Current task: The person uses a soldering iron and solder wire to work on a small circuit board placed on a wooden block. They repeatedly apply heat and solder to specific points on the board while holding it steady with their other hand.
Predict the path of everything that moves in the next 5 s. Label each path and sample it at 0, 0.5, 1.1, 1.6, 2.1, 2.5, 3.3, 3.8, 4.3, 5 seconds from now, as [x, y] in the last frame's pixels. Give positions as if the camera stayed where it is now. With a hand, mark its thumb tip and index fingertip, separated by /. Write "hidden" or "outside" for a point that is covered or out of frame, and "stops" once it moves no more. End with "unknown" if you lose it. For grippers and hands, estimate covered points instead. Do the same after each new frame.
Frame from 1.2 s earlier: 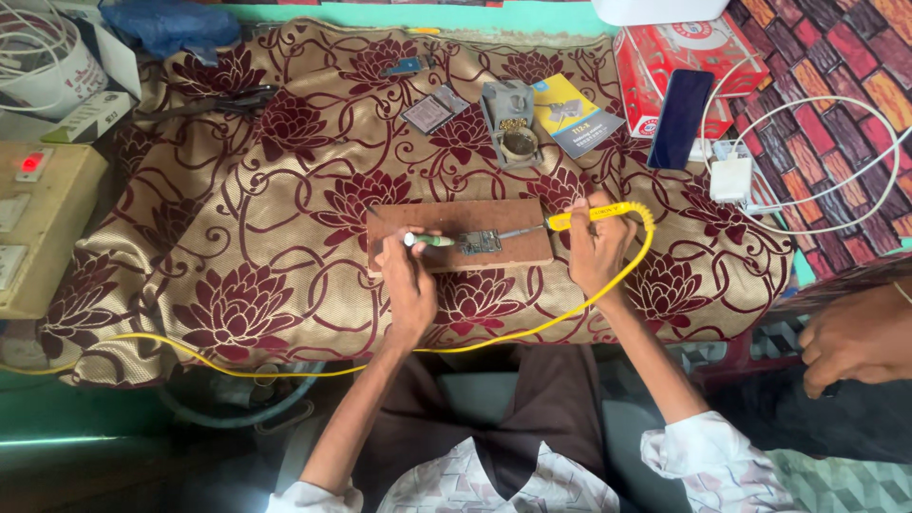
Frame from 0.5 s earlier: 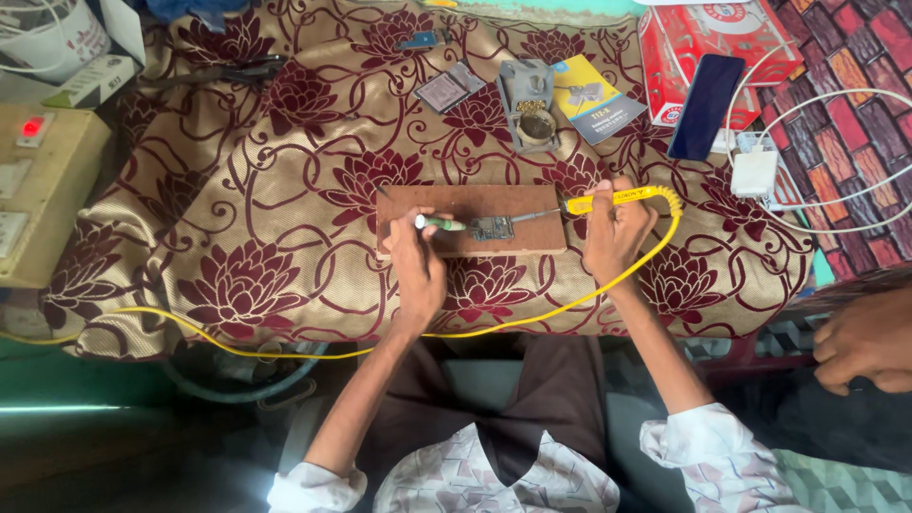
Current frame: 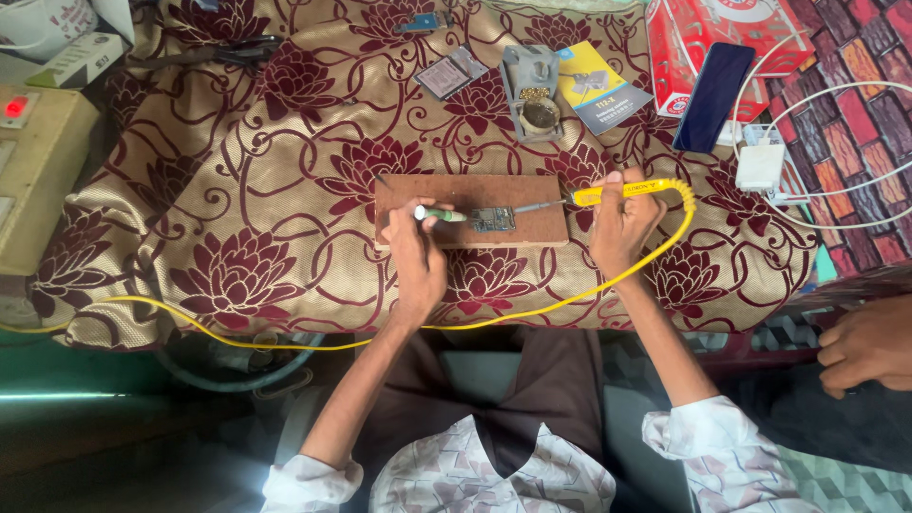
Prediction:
yellow soldering iron: [598, 194] [594, 193] [596, 190] [594, 187] [636, 215] [657, 194] [615, 133] [638, 212] [627, 206] [624, 207]
green screwdriver with white cap: [440, 214] [443, 212] [439, 210] [439, 205] [446, 211] [447, 211] [459, 197] [461, 200] [465, 190] [460, 191]
left hand: [423, 233]/[430, 200] [426, 230]/[433, 200] [423, 229]/[429, 198] [423, 219]/[431, 196] [430, 218]/[435, 202] [433, 209]/[439, 201] [440, 209]/[447, 193] [447, 209]/[454, 195] [452, 194]/[460, 183] [444, 202]/[453, 184]
right hand: [611, 171]/[598, 193] [607, 172]/[595, 192] [610, 167]/[595, 188] [618, 169]/[604, 186] [675, 220]/[655, 225] [685, 188]/[658, 181] [619, 129]/[615, 115] [664, 202]/[635, 204] [649, 199]/[625, 199] [641, 198]/[621, 201]

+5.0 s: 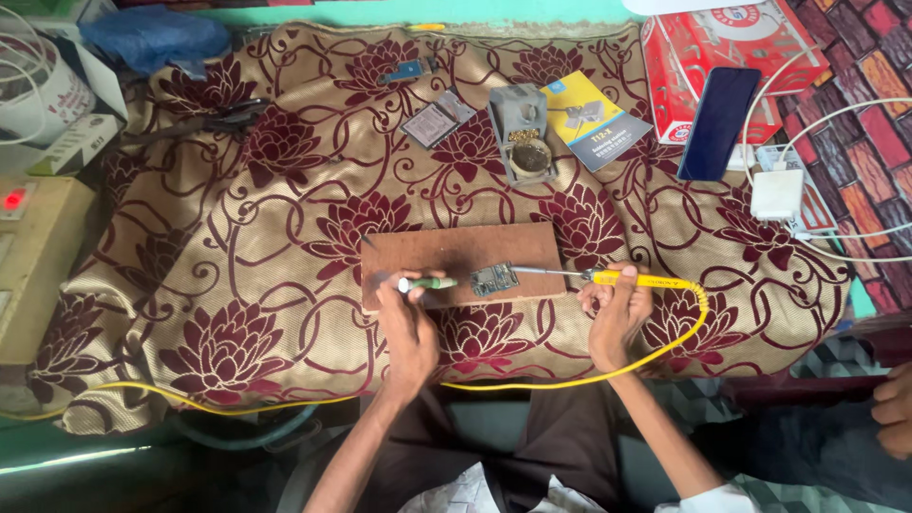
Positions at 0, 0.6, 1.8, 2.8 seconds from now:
yellow soldering iron: [613, 278] [596, 269] [592, 261] [587, 264]
right hand: [631, 269]/[610, 270] [604, 253]/[591, 262] [602, 247]/[586, 258] [598, 248]/[586, 259]

